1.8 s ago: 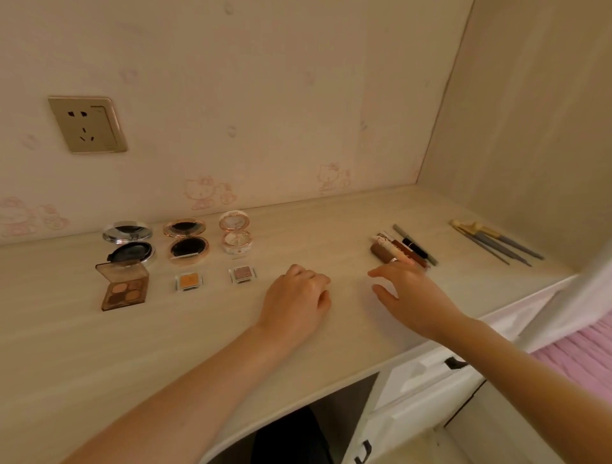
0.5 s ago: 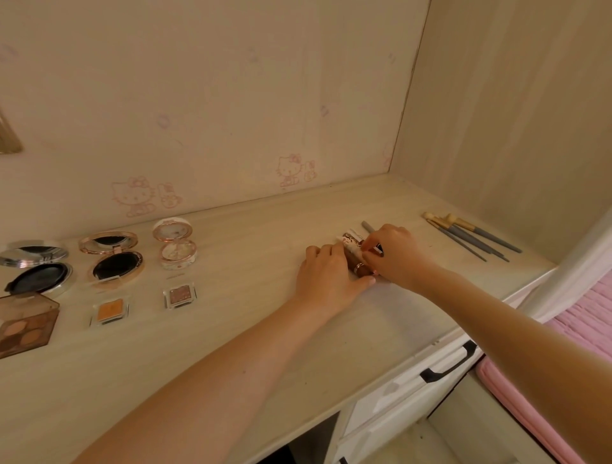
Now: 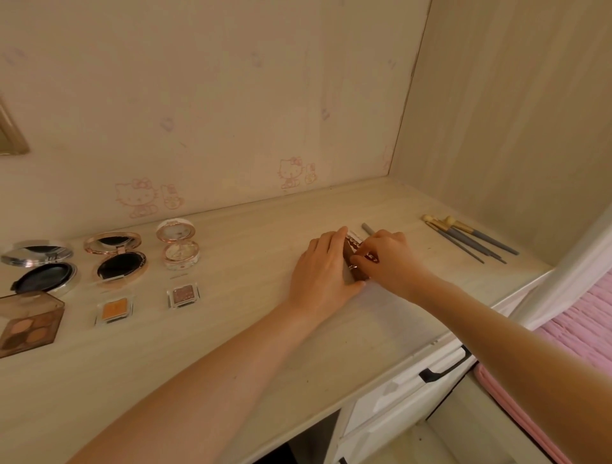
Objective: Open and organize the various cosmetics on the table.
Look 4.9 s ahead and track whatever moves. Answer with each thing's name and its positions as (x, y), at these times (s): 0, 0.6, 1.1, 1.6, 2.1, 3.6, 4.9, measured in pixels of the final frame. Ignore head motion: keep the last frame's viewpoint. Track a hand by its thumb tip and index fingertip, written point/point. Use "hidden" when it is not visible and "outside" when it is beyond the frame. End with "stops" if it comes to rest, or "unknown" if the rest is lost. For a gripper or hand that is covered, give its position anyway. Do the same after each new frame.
brown lipstick: (355, 265) (309, 265) (212, 288) (131, 333) (104, 326) (94, 372) (164, 308)
brown lipstick cap: hidden hidden hidden hidden hidden (120, 360) (225, 293)
left hand: (367, 278)/(344, 223) (302, 285)/(299, 232) (213, 294)/(197, 282) (141, 341)/(125, 327) (108, 321)/(118, 300) (123, 369)/(108, 370) (176, 306)/(181, 301)
right hand: (352, 255)/(353, 254) (308, 260)/(307, 261) (236, 278)/(227, 286) (162, 319)/(155, 337) (139, 337)/(132, 340) (121, 368)/(135, 354) (226, 292)/(221, 284)

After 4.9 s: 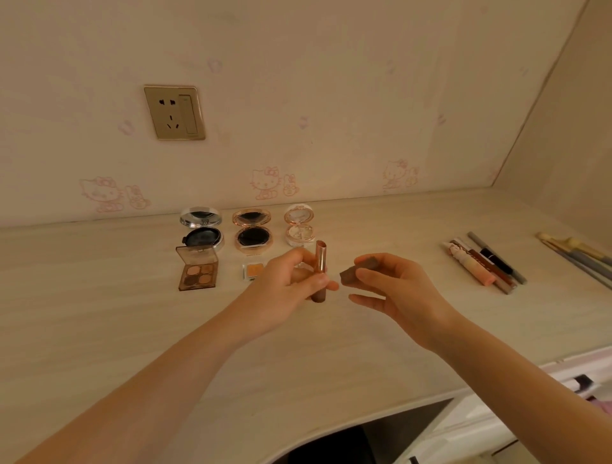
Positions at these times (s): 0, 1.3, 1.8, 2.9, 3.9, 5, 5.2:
brown lipstick: (319, 274) (338, 217) stops
brown lipstick cap: (358, 272) (348, 220) stops
black lipstick: (497, 261) (497, 261) (497, 261) (497, 261) (491, 234) (312, 305) (307, 308)
left hand: (327, 274)/(327, 271) (337, 222)/(331, 217) (349, 206)/(350, 189) (489, 244)/(477, 251) (482, 228)/(469, 224) (316, 299)/(312, 295) (314, 304)/(306, 296)
right hand: (360, 271)/(354, 264) (347, 226)/(347, 215) (375, 223)/(373, 212) (511, 270)/(504, 259) (499, 241)/(491, 229) (319, 303)/(308, 303) (313, 307)/(299, 307)

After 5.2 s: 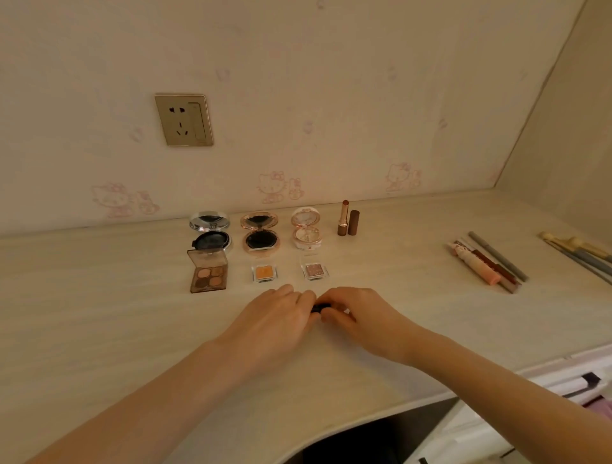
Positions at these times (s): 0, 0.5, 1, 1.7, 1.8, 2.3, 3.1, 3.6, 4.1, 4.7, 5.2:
black lipstick: (318, 308) (304, 300) (316, 290) (352, 231) (353, 231) (352, 237) stops
black lipstick cap: hidden (339, 295) (358, 288) (376, 249) (376, 245) (369, 240) (360, 233) stops
left hand: (324, 303)/(316, 296) (317, 300)/(315, 307) (322, 298)/(327, 295) (363, 236)/(355, 236) (361, 234)/(356, 233) (361, 236)/(353, 232) (354, 232)/(343, 233) (357, 215)/(341, 215) (424, 244)/(418, 235) (464, 251)/(451, 235) (456, 257)/(451, 239)
right hand: (323, 307)/(310, 307) (341, 297)/(334, 292) (358, 289)/(355, 288) (374, 249)/(375, 247) (374, 246)/(374, 244) (368, 241)/(371, 239) (358, 235)/(364, 233) (404, 240)/(401, 231) (484, 264)/(479, 253) (488, 277)/(493, 270) (488, 270)/(488, 264)

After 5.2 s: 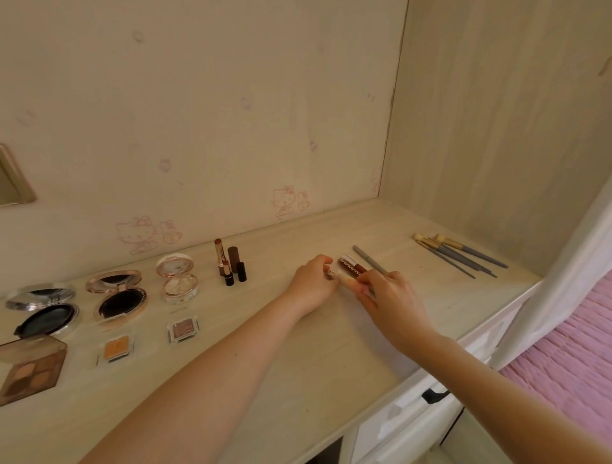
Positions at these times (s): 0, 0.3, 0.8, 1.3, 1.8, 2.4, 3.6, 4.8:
pink lip gloss with white bunny cap: (347, 280) (338, 275) (287, 278) (215, 304) (157, 351) (128, 365) (134, 372) (136, 369)
left hand: (335, 278)/(332, 259) (325, 272)/(322, 253) (289, 267)/(288, 259) (232, 311)/(220, 269) (165, 368)/(164, 312) (140, 382)/(129, 367) (141, 385)/(137, 365) (140, 385)/(135, 365)
right hand: (358, 288)/(360, 281) (348, 288)/(352, 278) (294, 310)/(303, 296) (220, 342)/(232, 320) (154, 350)/(176, 314) (137, 361)/(136, 347) (145, 364)/(153, 337) (151, 361)/(162, 329)

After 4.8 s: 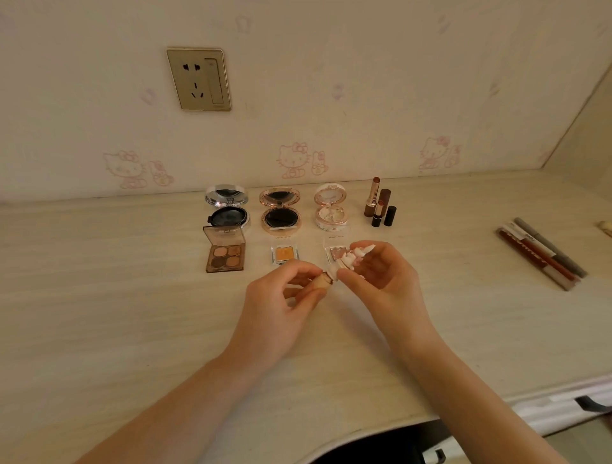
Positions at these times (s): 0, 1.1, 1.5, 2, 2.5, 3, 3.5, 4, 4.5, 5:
pink lip gloss with white bunny cap: (333, 275) (339, 272) (350, 272) (394, 281) (422, 276) (407, 262) (404, 267) (390, 272) stops
left hand: (326, 289)/(325, 272) (331, 290)/(331, 269) (338, 295)/(335, 279) (381, 299)/(385, 282) (428, 315)/(429, 290) (421, 309)/(421, 287) (422, 297)/(423, 278) (466, 259)/(472, 245) (504, 236)/(497, 219) (497, 239)/(495, 217)
right hand: (338, 272)/(350, 247) (360, 254)/(366, 233) (371, 247)/(376, 226) (398, 246)/(398, 233) (404, 248)/(406, 242) (382, 243)/(390, 235) (378, 238)/(383, 233) (501, 246)/(494, 242) (566, 271)/(567, 268) (565, 277)/(565, 269)

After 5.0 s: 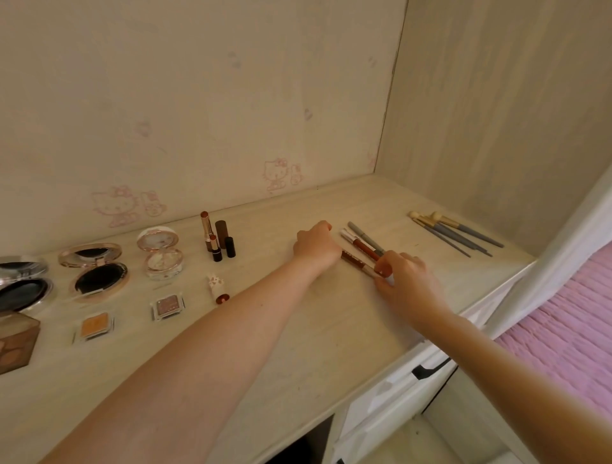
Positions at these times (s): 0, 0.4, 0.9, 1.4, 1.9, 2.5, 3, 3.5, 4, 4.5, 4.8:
red-brown lip gloss with silver cap: (360, 265) (350, 262) (263, 275) (89, 347) (54, 377) (54, 388) (56, 385) (58, 381) (57, 379) (60, 383) (59, 386)
left hand: (330, 247)/(329, 226) (317, 251)/(329, 240) (261, 284)/(262, 264) (77, 361)/(80, 344) (28, 398)/(45, 373) (34, 408)/(50, 382) (32, 401)/(52, 375) (31, 399)/(50, 369) (29, 398)/(48, 367) (34, 402)/(52, 370) (35, 403)/(51, 370)
right hand: (375, 271)/(376, 263) (373, 272)/(371, 264) (299, 267)/(285, 270) (126, 324)/(124, 345) (88, 358)/(75, 359) (93, 351)/(93, 370) (80, 367)/(82, 392) (95, 368)/(82, 381) (91, 381)/(87, 360) (85, 364)/(83, 376) (71, 383)/(69, 358)

